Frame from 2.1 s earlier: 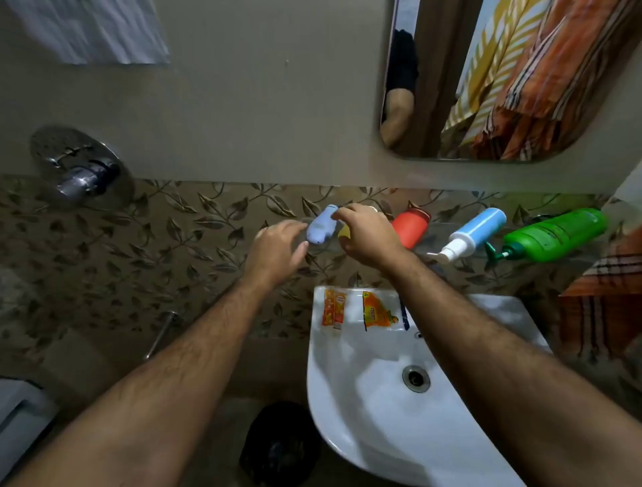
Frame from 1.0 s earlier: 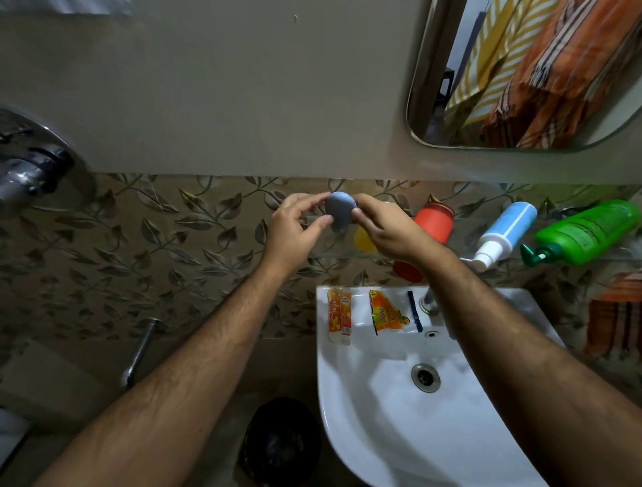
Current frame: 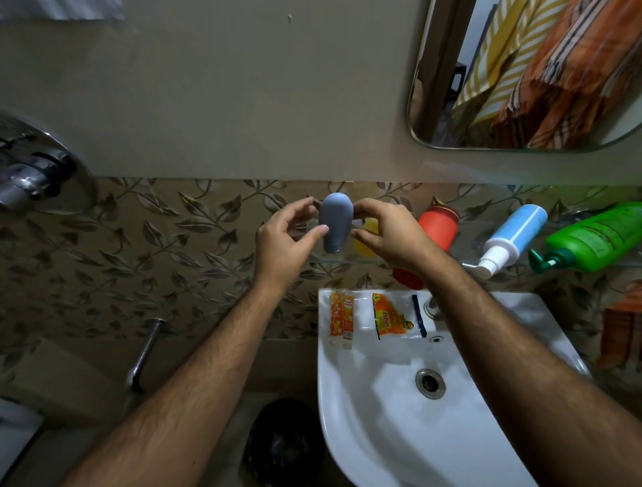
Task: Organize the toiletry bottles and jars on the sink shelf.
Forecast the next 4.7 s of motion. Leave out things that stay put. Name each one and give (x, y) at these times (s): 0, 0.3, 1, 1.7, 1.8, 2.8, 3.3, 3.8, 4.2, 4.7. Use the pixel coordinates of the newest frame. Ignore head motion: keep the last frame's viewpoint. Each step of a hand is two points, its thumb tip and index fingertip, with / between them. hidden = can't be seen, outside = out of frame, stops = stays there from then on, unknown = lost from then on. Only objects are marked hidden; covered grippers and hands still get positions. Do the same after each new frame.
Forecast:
small yellow squeeze bottle: (367, 235) (373, 236) (386, 225) (396, 214) (395, 215) (393, 221) stops
red shampoo bottle: (433, 235) (433, 235) (433, 235) (433, 235) (433, 235) (435, 253) (451, 249) (498, 200) (480, 191) (474, 199)
left hand: (323, 229)/(310, 200) (356, 257)/(353, 243) (364, 252)/(364, 230) (388, 233)/(375, 208) (388, 233)/(375, 209) (373, 278)/(380, 248) (416, 276)/(414, 240) (451, 224)/(449, 187) (450, 225)/(441, 201) (447, 232)/(437, 206)
right hand: (353, 229)/(347, 209) (393, 233)/(367, 214) (396, 238)/(378, 215) (404, 226)/(394, 205) (405, 231)/(395, 211) (437, 232)/(423, 211) (446, 267)/(428, 224) (472, 219)/(472, 187) (471, 212)/(464, 187) (471, 229)/(460, 204)

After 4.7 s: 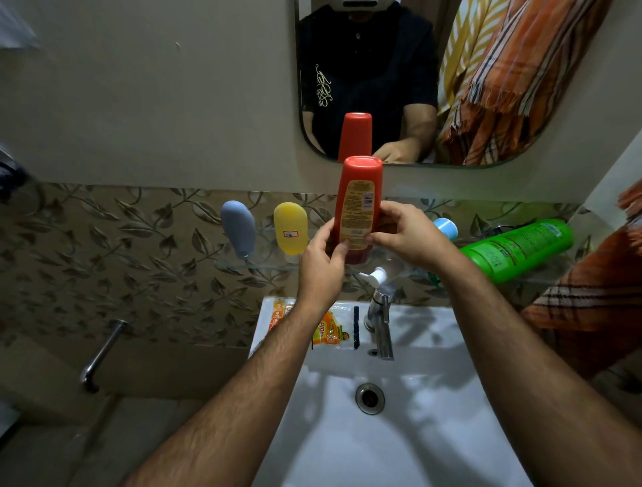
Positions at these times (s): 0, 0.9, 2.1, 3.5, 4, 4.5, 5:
light blue bottle with white pump: (443, 230) (410, 250) (423, 216) (425, 223) stops
large green pump bottle: (515, 251) (515, 251) (515, 251) (502, 254) (506, 252) (516, 234) (526, 215)
left hand: (344, 241)/(339, 216) (374, 287)/(376, 258) (427, 241)/(407, 208) (436, 262)/(420, 264) (455, 271)/(448, 267) (503, 226)/(489, 206) (510, 250)/(499, 218)
right hand: (366, 239)/(359, 214) (419, 258)/(401, 233) (430, 225)/(432, 196) (508, 257)/(483, 225) (504, 293)/(505, 235) unknown

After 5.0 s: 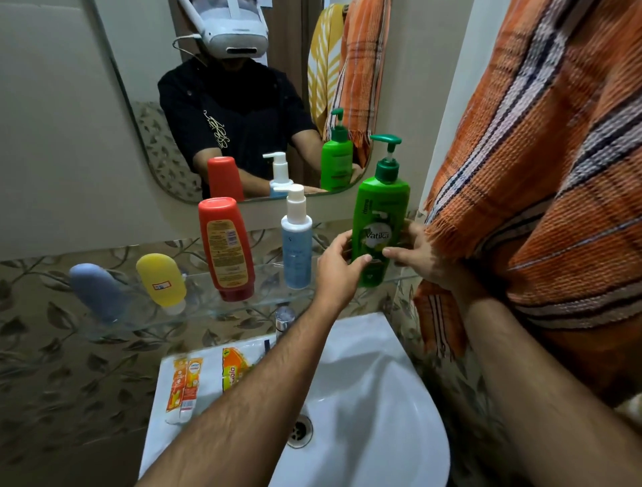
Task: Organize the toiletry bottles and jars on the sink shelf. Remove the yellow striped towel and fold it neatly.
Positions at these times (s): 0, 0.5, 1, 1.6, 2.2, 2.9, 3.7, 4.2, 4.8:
yellow and white striped towel: hidden (631, 407) (631, 407) (631, 407) (631, 407) (631, 407) outside outside outside
left hand: (368, 257)/(356, 232) (366, 249)/(352, 226) (366, 250)/(352, 226) (379, 296)/(355, 262) (346, 377)/(347, 292) unknown
right hand: (386, 250)/(389, 226) (382, 249)/(385, 230) (383, 251)/(386, 234) (371, 269)/(384, 255) (390, 369)/(443, 315) unknown

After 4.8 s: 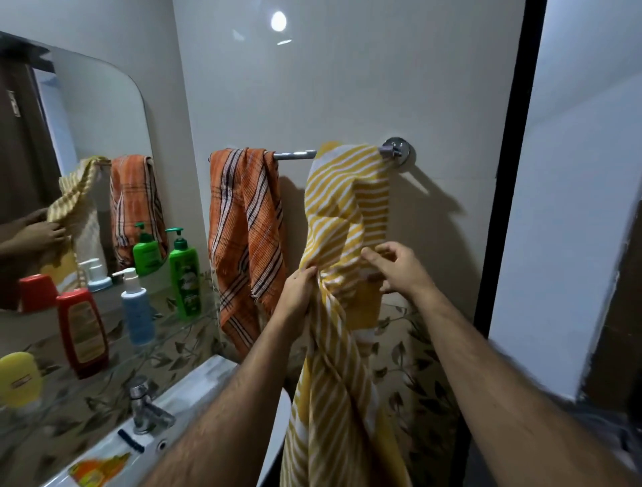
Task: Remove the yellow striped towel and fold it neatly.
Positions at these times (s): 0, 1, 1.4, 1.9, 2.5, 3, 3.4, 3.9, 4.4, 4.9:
yellow and white striped towel: (339, 316) (277, 442) (254, 421) (226, 479) outside outside outside outside outside outside
left hand: (316, 266)/(326, 266) (291, 372)/(274, 357) (235, 362)/(245, 367) (197, 389)/(212, 382) outside outside outside outside outside outside
right hand: (362, 249)/(368, 254) (277, 318)/(273, 328) (239, 327)/(237, 334) (190, 373)/(187, 371) outside outside (87, 479)/outside outside outside outside

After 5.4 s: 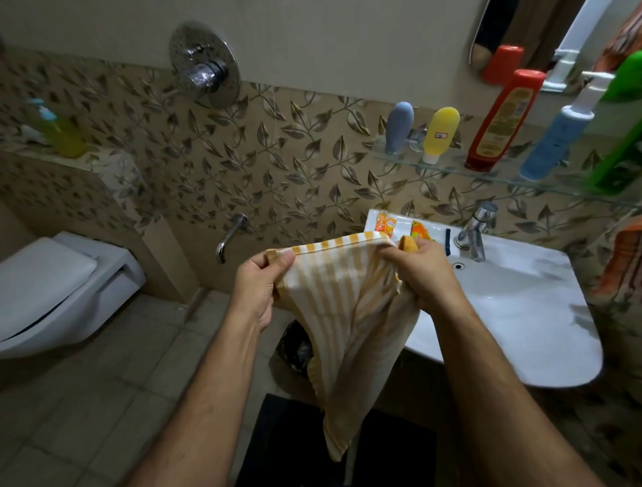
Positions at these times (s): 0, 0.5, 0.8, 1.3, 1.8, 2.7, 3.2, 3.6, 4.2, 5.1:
yellow and white striped towel: (349, 326) (334, 333) (335, 332) (334, 354) (340, 344) (355, 353) (395, 354) (450, 332) (467, 342) (427, 338)
left hand: (295, 253)/(292, 251) (272, 250)/(269, 260) (281, 248)/(281, 252) (338, 271)/(333, 235) (325, 240)/(327, 237) (332, 283)/(326, 261) (406, 281)/(403, 279) (405, 249)/(402, 232) (444, 258)/(447, 258) (396, 262)/(384, 240)
right hand: (380, 250)/(383, 249) (385, 233)/(380, 233) (377, 237)/(375, 235) (349, 261)/(343, 258) (373, 287)/(370, 287) (389, 265)/(389, 281) (410, 291)/(418, 304) (480, 244)/(477, 260) (458, 268)/(462, 277) (457, 252)/(457, 260)

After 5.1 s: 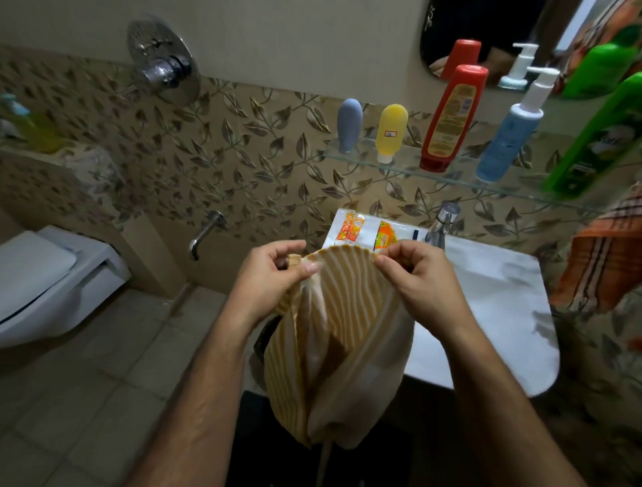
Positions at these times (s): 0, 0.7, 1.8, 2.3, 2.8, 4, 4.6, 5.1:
yellow and white striped towel: (339, 346) (327, 348) (324, 350) (349, 348) (330, 357) (323, 356) (342, 351) (326, 361)
left hand: (315, 266)/(309, 243) (306, 254)/(306, 254) (342, 276)/(341, 269) (327, 265)/(327, 242) (345, 272)/(346, 270) (337, 265)/(338, 264) (328, 267)/(326, 237) (348, 273)/(347, 273)
right hand: (375, 257)/(375, 265) (360, 293)/(367, 305) (344, 274)/(348, 285) (376, 256)/(380, 273) (351, 274)/(358, 289) (342, 269)/(350, 282) (374, 256)/(377, 268) (348, 274)/(354, 284)

